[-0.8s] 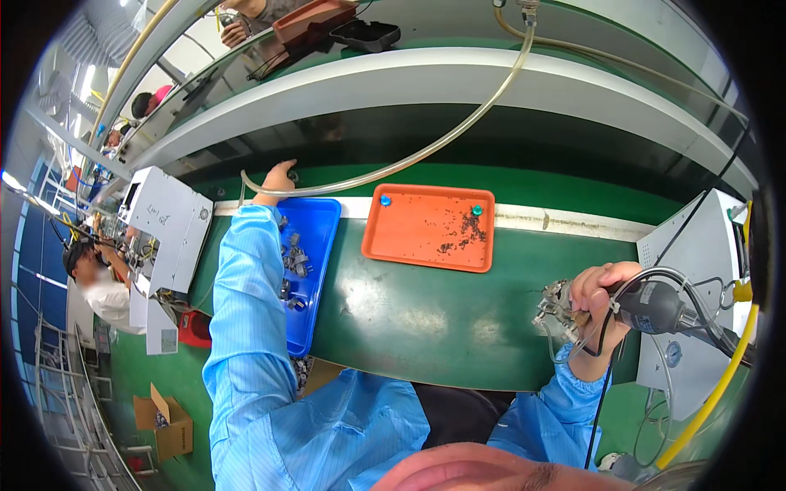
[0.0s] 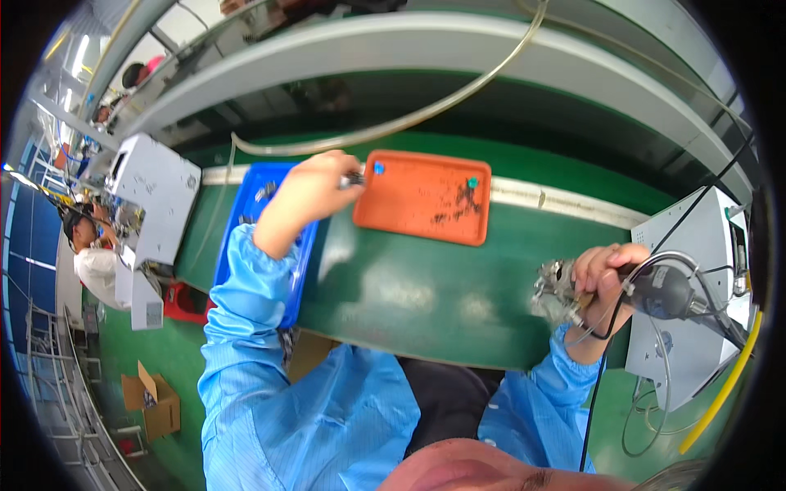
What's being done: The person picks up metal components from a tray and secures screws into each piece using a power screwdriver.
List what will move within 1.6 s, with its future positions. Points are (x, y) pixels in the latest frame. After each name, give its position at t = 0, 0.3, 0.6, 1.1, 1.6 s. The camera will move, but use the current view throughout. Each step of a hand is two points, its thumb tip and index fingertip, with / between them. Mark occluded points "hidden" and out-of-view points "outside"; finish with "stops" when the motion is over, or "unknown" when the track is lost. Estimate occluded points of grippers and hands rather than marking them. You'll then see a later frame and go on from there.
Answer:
small metal component: (352, 179) (463, 274) (482, 278) (487, 277) (491, 279)
dark gray power screwdriver: (641, 288) (613, 280) (607, 286) (585, 285) (576, 284)
left hand: (357, 191)/(357, 179) (461, 281)/(466, 267) (478, 288)/(479, 272) (477, 287)/(480, 280) (481, 287)/(483, 279)
right hand: (606, 274)/(616, 260) (616, 277)/(612, 246) (626, 291)/(613, 253) (617, 307)/(600, 267) (607, 302)/(591, 263)

